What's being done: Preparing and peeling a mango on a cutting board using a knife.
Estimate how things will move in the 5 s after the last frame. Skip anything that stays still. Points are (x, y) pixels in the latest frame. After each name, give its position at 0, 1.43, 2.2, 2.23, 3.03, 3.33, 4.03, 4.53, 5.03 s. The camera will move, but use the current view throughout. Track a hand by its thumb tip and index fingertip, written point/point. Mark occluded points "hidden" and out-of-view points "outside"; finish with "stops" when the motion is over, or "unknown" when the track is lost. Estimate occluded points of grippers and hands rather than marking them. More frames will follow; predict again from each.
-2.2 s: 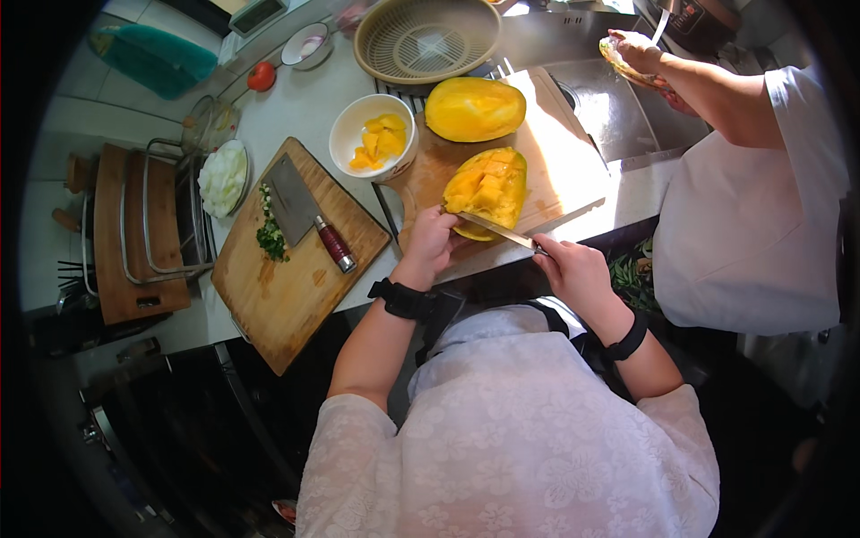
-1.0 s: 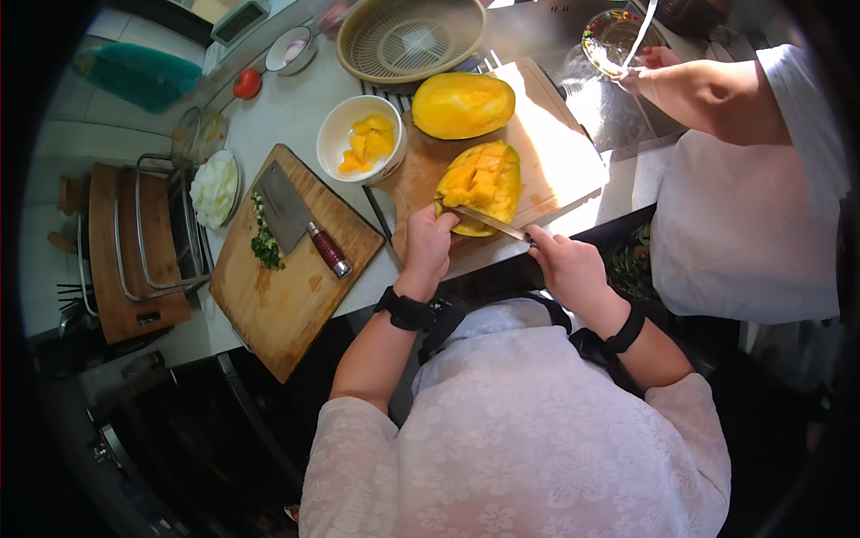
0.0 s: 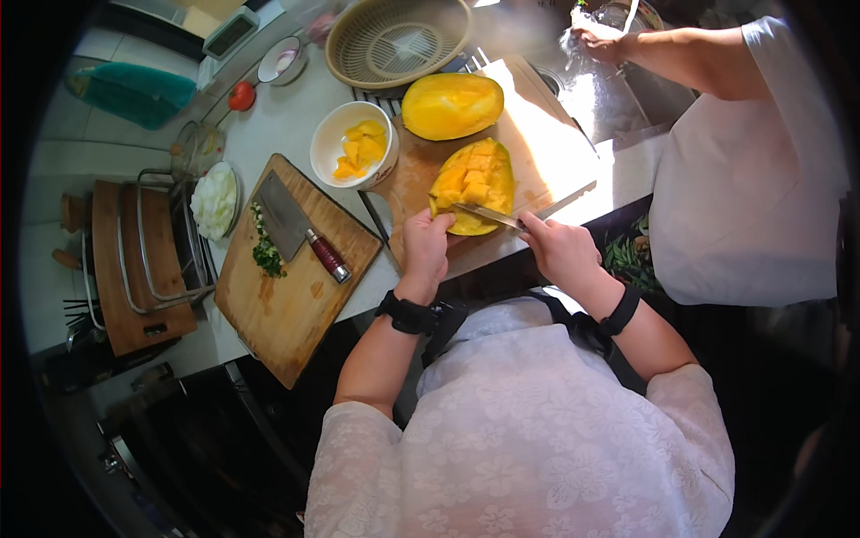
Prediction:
small steel fruit knife: (500, 218) (503, 218) (506, 226) (506, 226) (507, 231) (504, 230) (521, 231) (517, 222) (513, 219)
left hand: (453, 214)/(459, 203) (452, 203)/(464, 200) (446, 208)/(457, 198) (446, 209)/(458, 200) (439, 216)/(450, 214) (434, 216)/(444, 219) (429, 208)/(431, 183) (433, 202)/(429, 173) (437, 189)/(437, 164)
right hand: (525, 238)/(529, 224) (536, 242)/(525, 225) (545, 250)/(535, 230) (544, 250)/(535, 232) (531, 246)/(519, 236) (533, 247)/(521, 241) (564, 247)/(558, 233) (563, 237)/(552, 227) (564, 233)/(552, 224)

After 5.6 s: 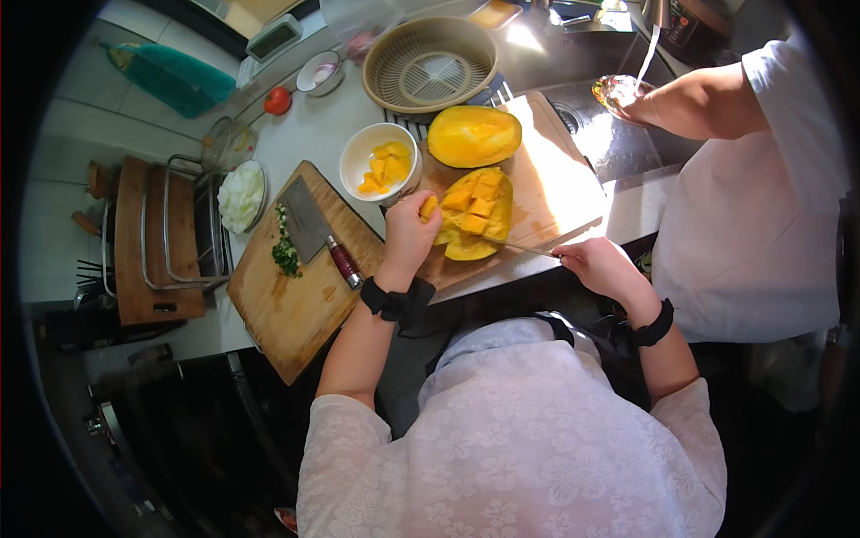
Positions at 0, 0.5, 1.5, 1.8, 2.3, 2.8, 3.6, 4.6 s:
small steel fruit knife: (524, 247) (521, 249) (533, 251) (533, 251) (529, 249) (530, 249) (544, 227) (509, 247)
mango chunk: (429, 207) (407, 212) hidden hidden hidden hidden hidden hidden
left hand: (436, 208)/(432, 199) (421, 213)/(421, 209) (477, 225)/(462, 210) (474, 223)/(462, 207) (484, 215)/(469, 199) (479, 215)/(467, 198) (455, 211)/(460, 204) (460, 239)/(464, 222)
right hand: (566, 261)/(557, 255) (561, 262)/(551, 254) (574, 267)/(566, 257) (570, 265)/(561, 255) (567, 262)/(558, 256) (565, 265)/(556, 255) (583, 246)/(575, 240) (553, 264)/(543, 248)

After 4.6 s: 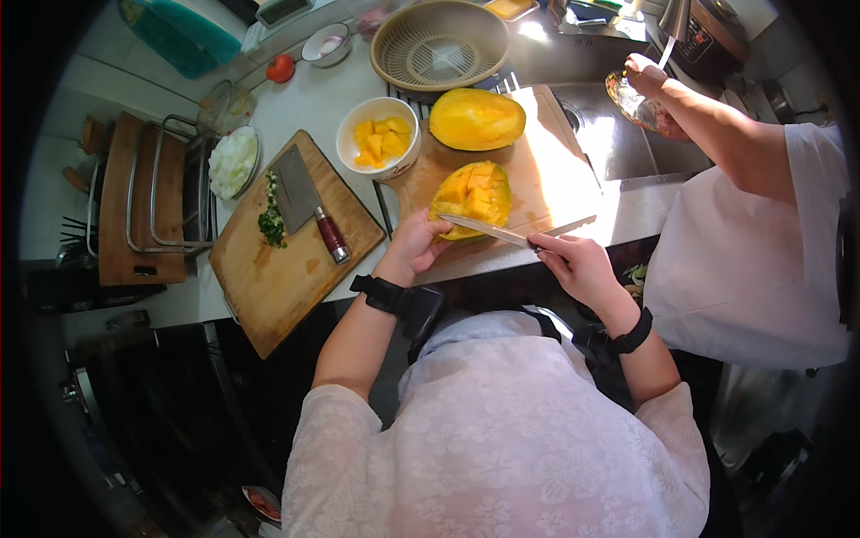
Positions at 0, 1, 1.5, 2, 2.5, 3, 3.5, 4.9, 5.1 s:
small steel fruit knife: (501, 234) (507, 235) (513, 234) (513, 229) (524, 242) (535, 222) (530, 224) (477, 229) (480, 230)
scored mango half: (472, 200) (468, 204) (471, 204) (467, 205) (455, 204) (455, 204) (455, 204) (469, 213) (471, 214)
mango chunk: hidden (475, 204) (475, 204) (475, 204) (475, 204) (469, 202) (391, 144) hidden hidden
left hand: (451, 223)/(457, 206) (456, 225)/(458, 198) (463, 225)/(462, 199) (442, 221)/(446, 205) (419, 206)/(419, 181) (478, 224)/(479, 218) (393, 150)/(389, 130) (442, 219)/(452, 206) (441, 222)/(451, 209)
right hand: (544, 256)/(536, 239) (544, 260)/(535, 244) (545, 258)/(539, 244) (542, 247)/(536, 234) (568, 268)/(561, 255) (568, 244)/(562, 234) (566, 244)/(561, 234) (519, 252)/(511, 238) (518, 257)/(511, 241)

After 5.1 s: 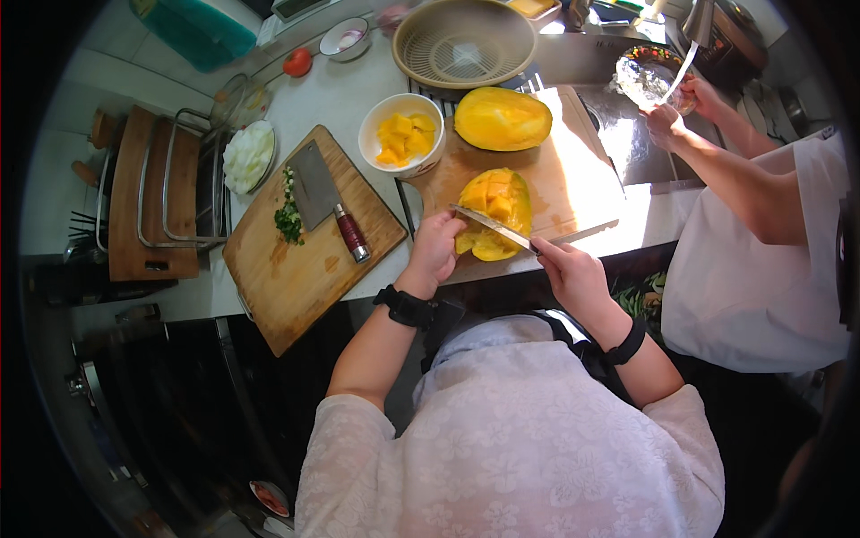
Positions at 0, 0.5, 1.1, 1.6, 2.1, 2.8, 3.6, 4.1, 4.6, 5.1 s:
small steel fruit knife: (505, 231) (520, 238) (522, 229) (528, 242) (536, 232) (532, 223) (540, 238) (535, 237) (512, 240) (520, 232)
scored mango half: (494, 214) (505, 215) (504, 216) (495, 214) (496, 212) (476, 217) (481, 212) (481, 212) (487, 216) (498, 215)
left hand: (464, 222)/(474, 209) (481, 230)/(488, 217) (479, 228)/(488, 218) (471, 223)/(478, 214) (482, 235)/(481, 232) (443, 242)/(441, 232) (478, 222)/(483, 218) (427, 184)/(422, 160) (460, 230)/(469, 206) (475, 230)/(483, 208)
right hand: (543, 260)/(536, 244) (549, 267)/(542, 247) (548, 257)/(544, 243) (562, 273)/(557, 257) (565, 257)/(560, 243) (562, 243)/(558, 233) (569, 262)/(571, 253) (569, 262)/(568, 252) (550, 264)/(544, 249) (552, 260)/(545, 242)

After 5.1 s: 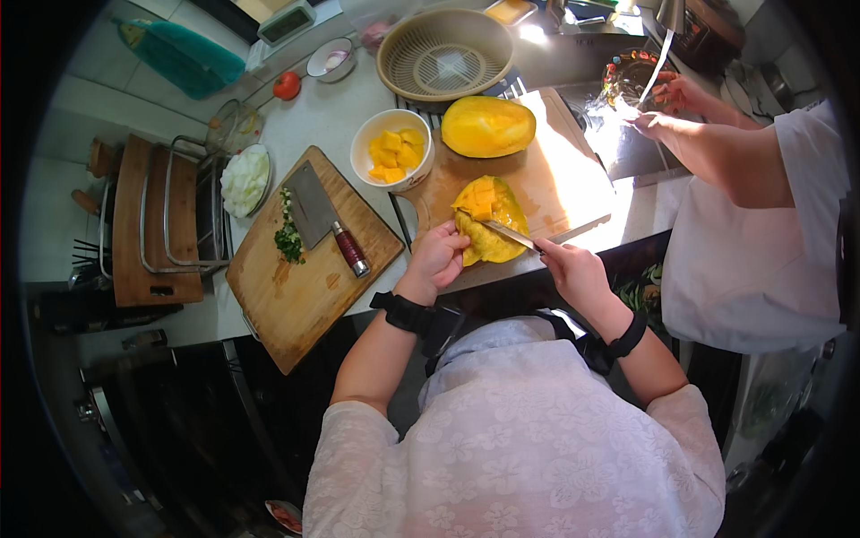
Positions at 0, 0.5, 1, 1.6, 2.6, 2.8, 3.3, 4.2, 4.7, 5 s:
small steel fruit knife: (513, 235) (516, 229) (519, 221) (545, 233) (542, 233) (542, 231) (541, 232) (530, 245) (510, 237) (512, 229)
cluster of mango cubes: (478, 199) (478, 199) (478, 199) (478, 199) (484, 193) (484, 193) (471, 197) (398, 135) stops
left hand: (470, 237)/(476, 215) (474, 240)/(480, 216) (466, 243)/(470, 219) (466, 231)/(460, 191) (482, 203)/(479, 183) (480, 205)/(479, 187) (476, 205)/(470, 194) (454, 217)/(451, 193) (471, 224)/(479, 214) (471, 230)/(478, 220)
right hand: (547, 260)/(539, 243) (544, 251)/(537, 235) (544, 243)/(540, 226) (577, 261)/(574, 251) (573, 254)/(570, 249) (571, 253)/(570, 253) (568, 253)/(571, 256) (569, 261)/(567, 255) (543, 261)/(540, 248) (542, 254)/(539, 238)

